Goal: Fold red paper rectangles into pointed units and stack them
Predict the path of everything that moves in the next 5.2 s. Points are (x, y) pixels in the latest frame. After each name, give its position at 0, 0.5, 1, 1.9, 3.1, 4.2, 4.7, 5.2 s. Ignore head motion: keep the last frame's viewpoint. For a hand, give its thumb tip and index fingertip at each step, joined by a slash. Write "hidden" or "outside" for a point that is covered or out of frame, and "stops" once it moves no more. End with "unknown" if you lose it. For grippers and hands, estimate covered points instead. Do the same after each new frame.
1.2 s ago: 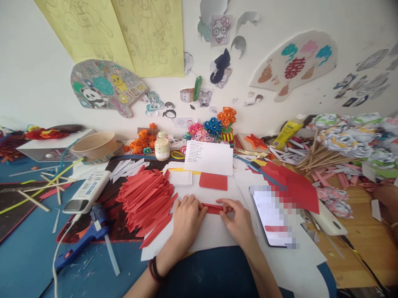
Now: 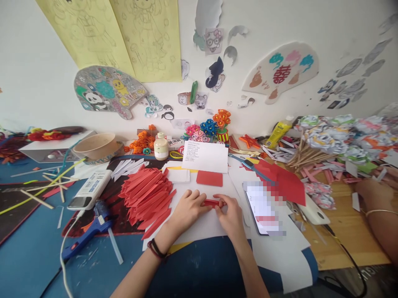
left hand: (208, 208)/(211, 208) (198, 206)/(203, 206) (194, 202)/(201, 207) (201, 203)/(202, 203) (201, 208)/(201, 212) (194, 194)/(196, 201) (200, 197)/(200, 204) (195, 199)/(198, 200)
right hand: (219, 206)/(214, 196) (219, 205)/(215, 196) (220, 206)/(215, 196) (219, 206)/(211, 203) (220, 205)/(220, 212) (215, 198)/(215, 204) (208, 198)/(211, 205) (214, 198)/(214, 203)

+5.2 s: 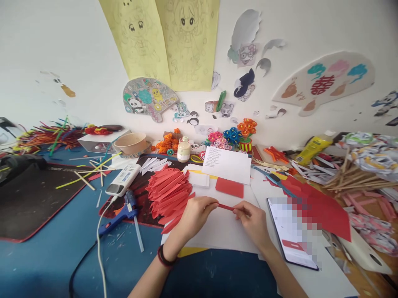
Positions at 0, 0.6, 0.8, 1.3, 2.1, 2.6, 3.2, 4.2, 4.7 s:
red paper folded into a narrow pointed strip: (226, 207) (212, 213) (204, 215) hidden hidden hidden hidden hidden hidden
red paper rectangle: (229, 187) (229, 187) (229, 187) (229, 187) (229, 187) (227, 186) (227, 189) (227, 216) (228, 215)
left hand: (216, 204)/(219, 206) (203, 215)/(199, 218) (194, 218)/(191, 222) (152, 188)/(154, 189) (156, 188)/(157, 186) (156, 190)/(157, 184) (212, 210)/(222, 200) (219, 236)/(229, 225) (225, 237)/(235, 225)
right hand: (235, 208)/(234, 212) (226, 213)/(223, 210) (218, 212)/(214, 210) (226, 200)/(225, 187) (234, 195)/(232, 187) (232, 193)/(230, 188) (239, 198)/(230, 194) (234, 218)/(233, 220) (237, 214)/(236, 218)

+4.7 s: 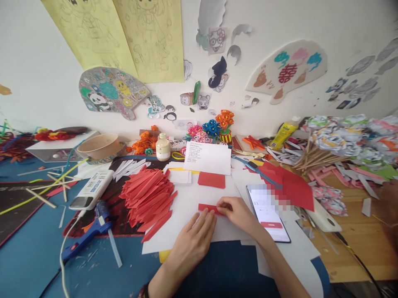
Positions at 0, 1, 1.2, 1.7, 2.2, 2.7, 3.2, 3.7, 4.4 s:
red paper rectangle: (211, 209) (213, 207) (213, 207) (215, 207) (216, 209) (217, 211) (217, 212) (210, 206) (206, 197)
left hand: (207, 233)/(217, 219) (206, 228)/(216, 213) (206, 229)/(216, 213) (207, 229)/(217, 214) (208, 227)/(218, 214) (198, 215)/(211, 209) (206, 206)/(200, 207) (206, 190)/(204, 189) (204, 192)/(202, 204)
right hand: (219, 207)/(218, 211) (224, 229)/(216, 211) (224, 229)/(216, 212) (225, 230)/(216, 214) (227, 232)/(216, 215) (230, 236)/(216, 218) (226, 236)/(217, 219) (211, 198)/(211, 201) (208, 193)/(208, 195)

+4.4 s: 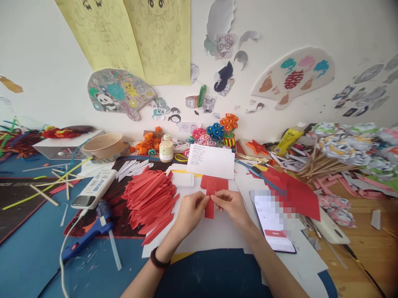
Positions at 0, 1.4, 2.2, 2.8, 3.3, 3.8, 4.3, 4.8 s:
red paper rectangle: (210, 201) (207, 201) (206, 205) (210, 207) (212, 209) (213, 211) (213, 213) (213, 216)
left hand: (208, 196)/(205, 209) (205, 196)/(208, 190) (201, 194)/(201, 191) (203, 197)/(209, 193) (206, 195)/(205, 197) stops
right hand: (212, 197)/(212, 199) (206, 202)/(206, 195) (208, 198)/(205, 191) (209, 197)/(206, 200) (208, 200)/(206, 203) (207, 203)/(205, 206) (207, 202)/(207, 209) (206, 204)/(207, 210)

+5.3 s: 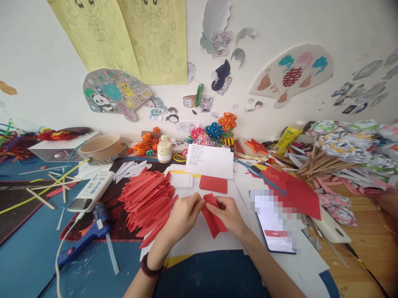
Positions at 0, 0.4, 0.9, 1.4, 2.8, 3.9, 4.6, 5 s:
red paper rectangle: (214, 215) (216, 219) (214, 185) (213, 190) (216, 190) (215, 187) (213, 188) (216, 187)
left hand: (203, 201)/(199, 212) (204, 201)/(204, 206) (207, 196)/(203, 203) (202, 203)/(211, 206) (207, 199)/(206, 202) (206, 198)/(207, 200) (204, 197)/(205, 202) (210, 203)/(211, 210)
right hand: (207, 203)/(208, 211) (207, 208)/(207, 213) (211, 195)/(208, 199) (214, 198)/(217, 207) (211, 199)/(207, 199) (211, 199)/(207, 197) (210, 201)/(207, 203) (213, 198)/(210, 201)

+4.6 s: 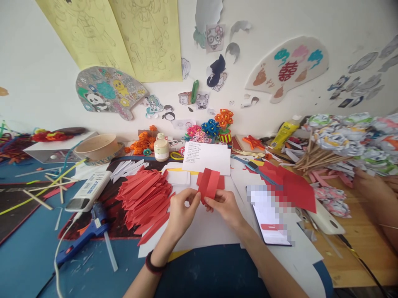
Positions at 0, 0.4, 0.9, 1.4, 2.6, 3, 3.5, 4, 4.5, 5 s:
red paper rectangle: (209, 185) (212, 183) (210, 186) (204, 205) (208, 209) (208, 210) (209, 211) (212, 205) stops
left hand: (201, 194)/(202, 199) (206, 199)/(207, 206) (203, 195)/(202, 202) (197, 195)/(199, 194) (203, 198)/(200, 199) (203, 202)/(199, 203) (200, 196)/(200, 201) (202, 201)/(199, 209) (204, 199)/(204, 201) (203, 199)/(202, 204)
right hand: (206, 197)/(204, 199) (209, 194)/(207, 197) (208, 197)/(205, 201) (204, 202)/(202, 204) (203, 202)/(204, 208) (203, 203)/(204, 210) (204, 203)/(202, 208) (206, 199)/(208, 208) (209, 198)/(210, 207) (206, 201)/(213, 210)

